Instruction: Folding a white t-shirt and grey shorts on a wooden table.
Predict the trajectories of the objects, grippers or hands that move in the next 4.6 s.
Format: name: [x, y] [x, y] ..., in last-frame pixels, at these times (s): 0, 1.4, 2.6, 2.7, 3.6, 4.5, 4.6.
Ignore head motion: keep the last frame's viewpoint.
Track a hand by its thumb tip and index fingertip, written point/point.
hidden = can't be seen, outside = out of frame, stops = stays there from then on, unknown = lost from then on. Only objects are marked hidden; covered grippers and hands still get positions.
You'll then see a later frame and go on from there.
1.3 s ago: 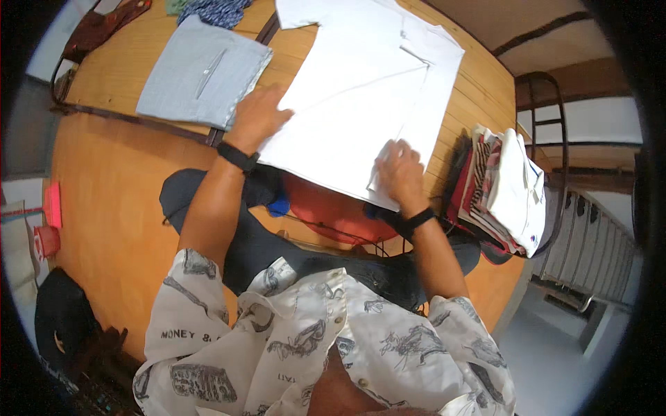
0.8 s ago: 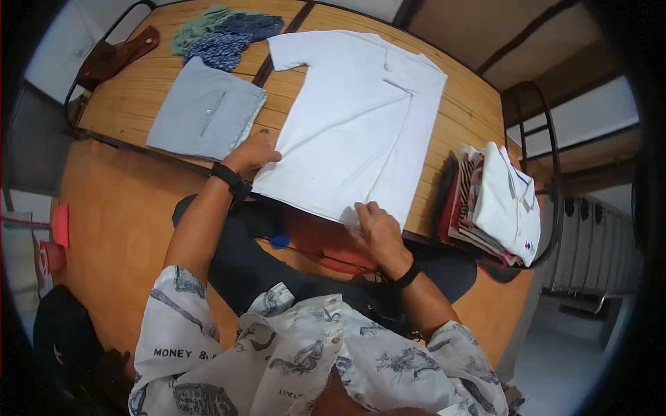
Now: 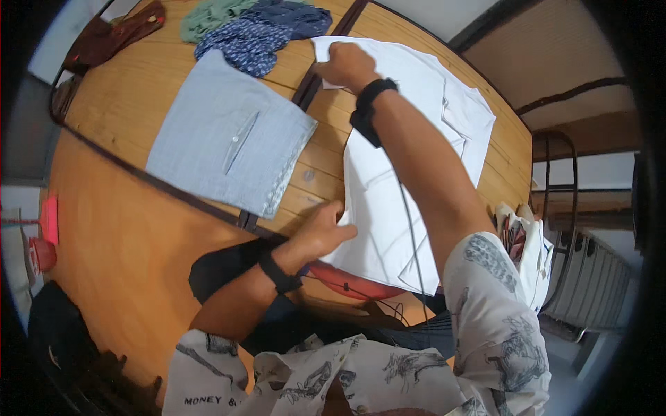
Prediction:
white t-shirt: [408, 172] [404, 170] [404, 170] [404, 173] [400, 176] [401, 159] [400, 159]
left hand: [354, 228]/[347, 220] [382, 258]/[371, 248] [372, 289]/[365, 266] [371, 291]/[366, 265] [364, 276]/[366, 253] [324, 223]/[330, 220] [323, 223]/[329, 221]
right hand: [320, 67]/[331, 62] [451, 100]/[448, 102] [429, 115]/[435, 94] [431, 117]/[433, 103] [447, 131]/[446, 126] [386, 251]/[386, 245] [385, 251]/[385, 246]

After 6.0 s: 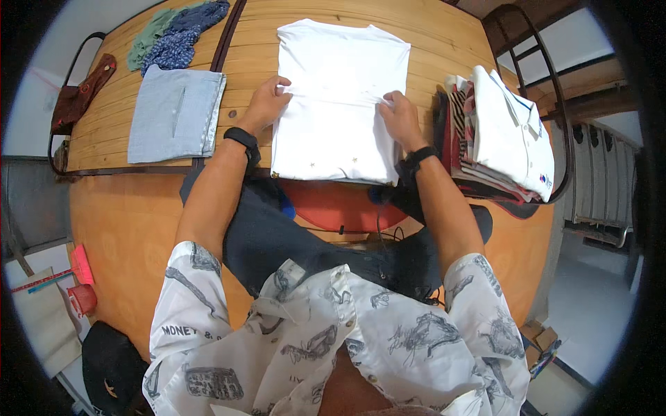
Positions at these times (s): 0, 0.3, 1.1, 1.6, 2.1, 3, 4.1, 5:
white t-shirt: [338, 102] [342, 104] [341, 103] [338, 102] [347, 101] [342, 132] [336, 121] [332, 127]
left hand: [288, 99]/[287, 87] [295, 99]/[290, 89] [325, 144]/[318, 110] unknown
right hand: [381, 106]/[386, 99] [387, 110]/[394, 106] [388, 108]/[404, 91] [342, 162]/[359, 133] [364, 153]/[384, 127] [412, 63]/[414, 56] [411, 130]/[412, 120] [377, 111]/[386, 99]

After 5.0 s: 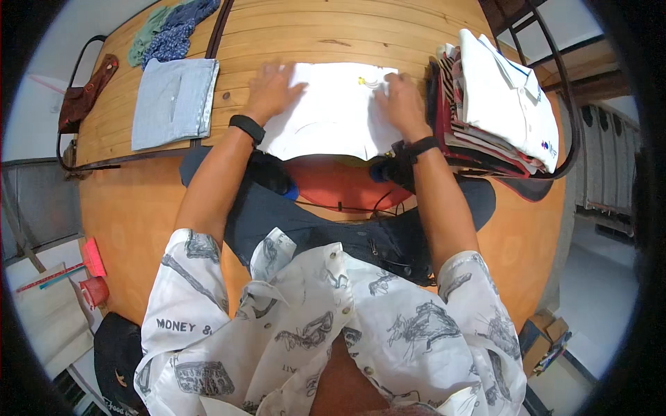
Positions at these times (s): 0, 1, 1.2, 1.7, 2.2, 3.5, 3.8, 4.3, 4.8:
white t-shirt: [333, 109] [330, 108] [327, 109] [335, 114] [337, 106] [328, 104] [332, 102] [337, 99] [340, 94]
left hand: [307, 90]/[294, 64] [260, 60]/[256, 60] [320, 78]/[310, 53] [351, 105]/[348, 72] [318, 99]/[298, 63] [333, 153]/[327, 107] [336, 162]/[343, 122] [324, 157]/[324, 134] [293, 81]/[297, 63]
right hand: [379, 92]/[388, 80] [404, 78]/[414, 76] [372, 75]/[379, 60] [355, 91]/[365, 66] [358, 83]/[380, 61] [361, 115]/[384, 94] [366, 116]/[393, 98] [366, 86]/[370, 61] [361, 114]/[372, 115]

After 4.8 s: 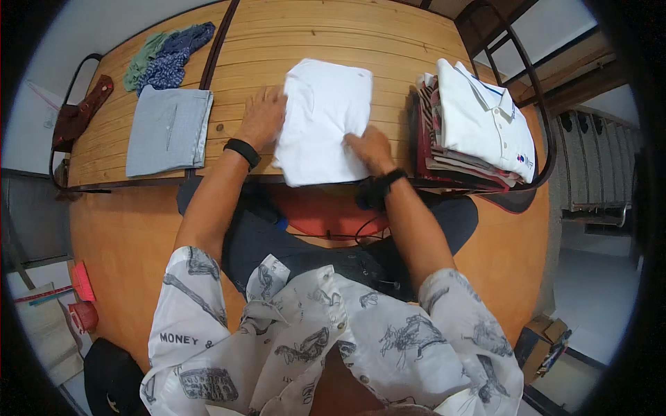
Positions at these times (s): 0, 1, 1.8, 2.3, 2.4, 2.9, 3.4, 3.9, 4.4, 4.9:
white t-shirt: [326, 123] [313, 130] [315, 129] [392, 86] [429, 82] [454, 107] [470, 100] [465, 102] [484, 105] [484, 105]
left hand: [281, 113]/[284, 95] [258, 139]/[252, 141] [266, 134]/[268, 125] [335, 45]/[336, 36] [381, 27]/[382, 23] [424, 86]/[416, 80] [460, 144]/[487, 113] [457, 153]/[482, 128] [458, 170]/[474, 130] [210, 166]/[190, 151]
right hand: [347, 141]/[358, 140] [368, 119]/[385, 120] [362, 115]/[365, 118] [460, 73]/[458, 70] [504, 76]/[495, 75] [503, 125]/[512, 123] [488, 109]/[501, 103] [494, 122]/[508, 113] [511, 127]/[521, 114] [519, 124]/[527, 109]

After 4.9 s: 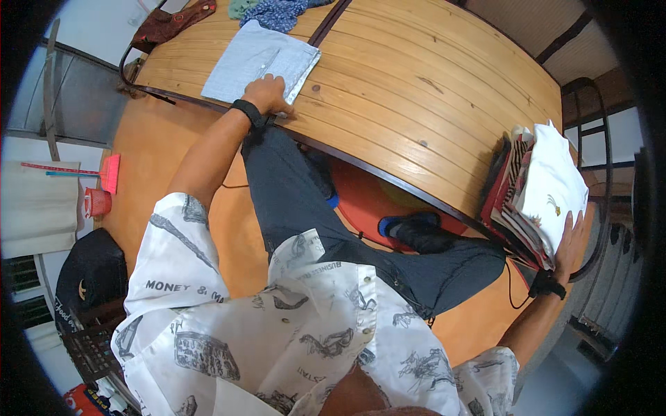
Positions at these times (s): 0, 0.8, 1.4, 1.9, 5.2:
light grey shorts: [260, 64] [269, 65] [314, 33] [479, 77] hidden
left hand: [290, 111]/[276, 87] [255, 66]/[253, 61] outside unknown
right hand: [568, 219]/[579, 210] [566, 222]/[577, 215] [570, 217]/[583, 217] [524, 67]/[546, 17] unknown

